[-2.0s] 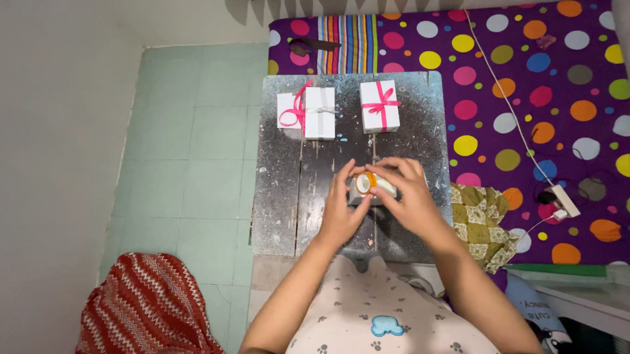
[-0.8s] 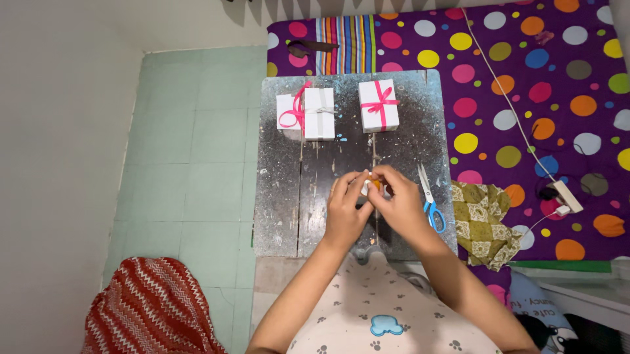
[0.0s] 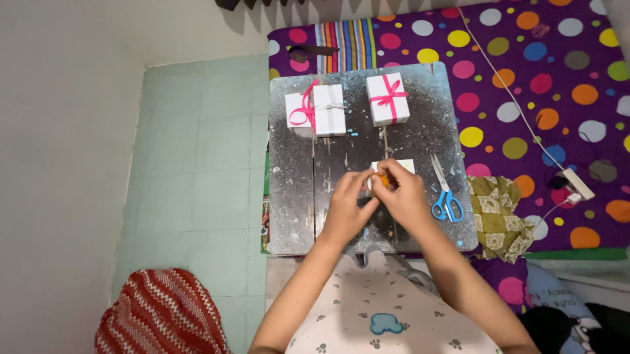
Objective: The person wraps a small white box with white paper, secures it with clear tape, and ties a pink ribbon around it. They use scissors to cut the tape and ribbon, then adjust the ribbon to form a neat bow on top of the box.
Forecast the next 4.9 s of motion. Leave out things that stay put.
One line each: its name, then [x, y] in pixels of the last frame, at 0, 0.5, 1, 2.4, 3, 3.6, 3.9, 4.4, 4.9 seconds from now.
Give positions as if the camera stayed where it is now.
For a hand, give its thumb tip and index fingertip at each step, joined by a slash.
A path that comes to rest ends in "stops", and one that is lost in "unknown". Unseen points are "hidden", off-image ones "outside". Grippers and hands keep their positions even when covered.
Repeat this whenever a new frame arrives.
left hand: [377, 199]/[373, 172] [379, 197]/[376, 169] [375, 189]/[369, 163] [379, 184]/[370, 154] [378, 187]/[374, 153] [382, 187]/[376, 156] stops
right hand: [375, 179]/[381, 173] [378, 175]/[386, 172] [376, 177]/[382, 171] [382, 176]/[371, 181] [382, 174]/[370, 178] [387, 175]/[373, 176] [388, 176]/[374, 176] [388, 173]/[374, 170] [390, 172]/[374, 166]

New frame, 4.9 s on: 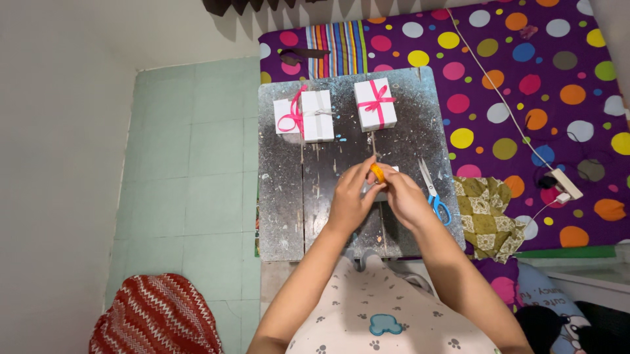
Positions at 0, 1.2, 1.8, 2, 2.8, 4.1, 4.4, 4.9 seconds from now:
small orange roll of clear tape: [376, 173] [373, 183] [378, 187] [376, 186] [365, 201] [363, 202] [363, 204] [338, 195]
blue-handled scissors: [433, 194] [433, 194] [433, 194] [433, 194] [433, 194] [416, 205] [411, 204] [445, 189]
left hand: [382, 186]/[372, 157] [382, 189]/[376, 166] [386, 196]/[378, 180] [383, 187]/[377, 183] [370, 191]/[370, 173] [372, 213]/[372, 183] [372, 214]/[372, 185] [353, 201]/[336, 164]
right hand: [387, 173]/[372, 167] [384, 181]/[387, 174] [385, 179]/[389, 173] [385, 173]/[390, 169] [425, 173]/[433, 169] [441, 229]/[426, 207] [435, 223]/[421, 209] [446, 206]/[451, 182]

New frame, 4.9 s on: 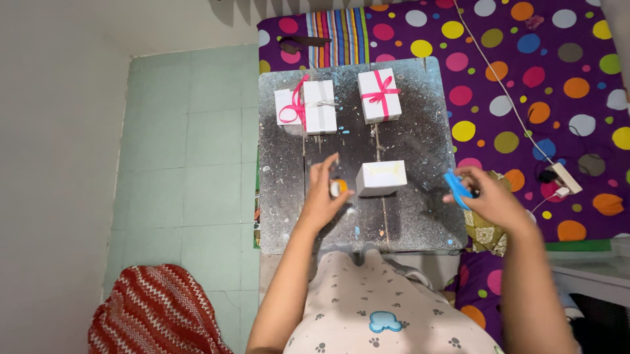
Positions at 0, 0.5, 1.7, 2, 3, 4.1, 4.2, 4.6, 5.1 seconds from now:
small orange roll of clear tape: [339, 188] hidden [321, 192] stops
blue-handled scissors: [451, 183] [436, 194] [415, 189] stops
left hand: [354, 194]/[337, 156] [345, 204]/[327, 172] [381, 212]/[359, 171] [357, 196]/[336, 169] [369, 185]/[363, 166] [379, 188]/[364, 160] [383, 200]/[367, 161] [364, 162]/[366, 165] [361, 169]/[359, 168]
right hand: [449, 199]/[455, 175] [423, 214]/[438, 208] [376, 171]/[374, 170] [386, 171]/[385, 165] [376, 179]/[379, 175] [398, 159]/[407, 135] [407, 174]/[418, 148] [392, 179]/[393, 165] [387, 181]/[387, 171]

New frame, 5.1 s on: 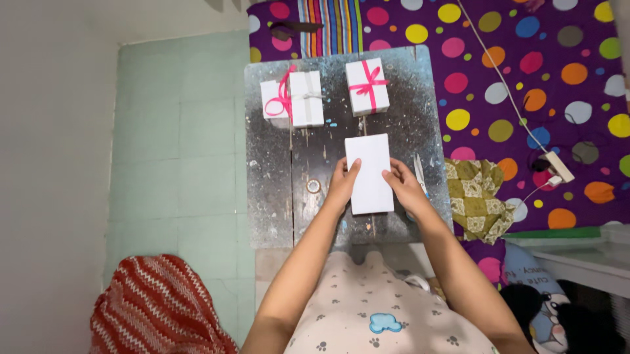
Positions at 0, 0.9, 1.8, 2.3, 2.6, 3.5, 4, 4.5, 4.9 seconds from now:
small orange roll of clear tape: [313, 186] [313, 188] [354, 191] [358, 194] [355, 190] [363, 186] stops
left hand: [358, 160]/[356, 159] [330, 198]/[307, 175] [366, 203]/[359, 181] [368, 203]/[364, 181] [365, 194]/[353, 175] [374, 200]/[362, 170] [372, 196]/[353, 162] [374, 192]/[364, 167] [368, 188]/[363, 166]
right hand: [385, 173]/[386, 162] [377, 176]/[380, 168] [366, 190]/[366, 184] [367, 187]/[368, 181] [364, 186]/[368, 184] [372, 182]/[359, 182] [376, 181]/[364, 185] [377, 181]/[362, 184] [371, 181]/[360, 186]

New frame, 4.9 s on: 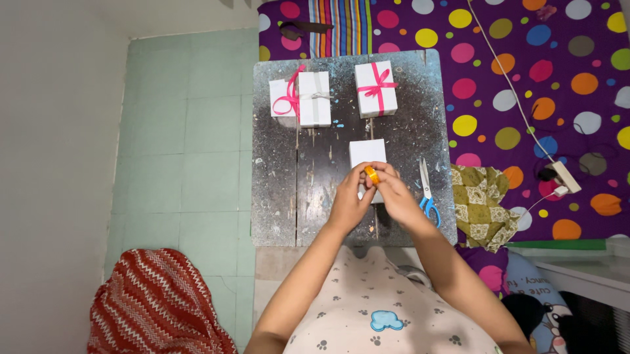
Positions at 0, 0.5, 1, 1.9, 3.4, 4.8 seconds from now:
small orange roll of clear tape: [371, 175] [373, 174] [367, 178] [374, 179] [375, 185] [372, 192]
left hand: [374, 187]/[369, 163] [373, 192]/[370, 162] [360, 164]/[369, 169] [371, 172]/[370, 173] [381, 195]/[381, 173] [378, 190]/[376, 167]
right hand: [377, 180]/[365, 185] [381, 183]/[371, 186] [375, 188]/[366, 181] [383, 185]/[365, 179] [387, 178]/[385, 177] [422, 199]/[441, 193]

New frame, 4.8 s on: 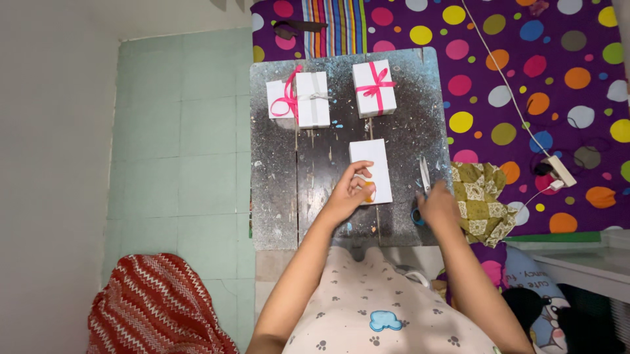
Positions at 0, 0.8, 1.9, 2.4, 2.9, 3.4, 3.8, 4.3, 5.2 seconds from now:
small orange roll of clear tape: [367, 192] [364, 197] [364, 200] [362, 200] [361, 197] [365, 199] [365, 199] [334, 195] [319, 202]
blue-handled scissors: [425, 191] [436, 191] [413, 188] [422, 179] [417, 201] [412, 199] [411, 198] [420, 198] [420, 189]
left hand: [373, 190]/[371, 166] [374, 195]/[372, 173] [375, 201]/[375, 177] [373, 201]/[366, 165] [373, 199]/[362, 160] [376, 202]/[366, 160] [376, 203]/[366, 160] [350, 198]/[330, 163] [367, 212]/[355, 181]
right hand: [418, 196]/[437, 189] [445, 215]/[441, 197] [436, 206]/[418, 190] [438, 204]/[427, 186] [440, 224]/[423, 204] [432, 222]/[416, 203] [430, 221]/[415, 203] [431, 219]/[428, 199] [387, 198]/[382, 199]

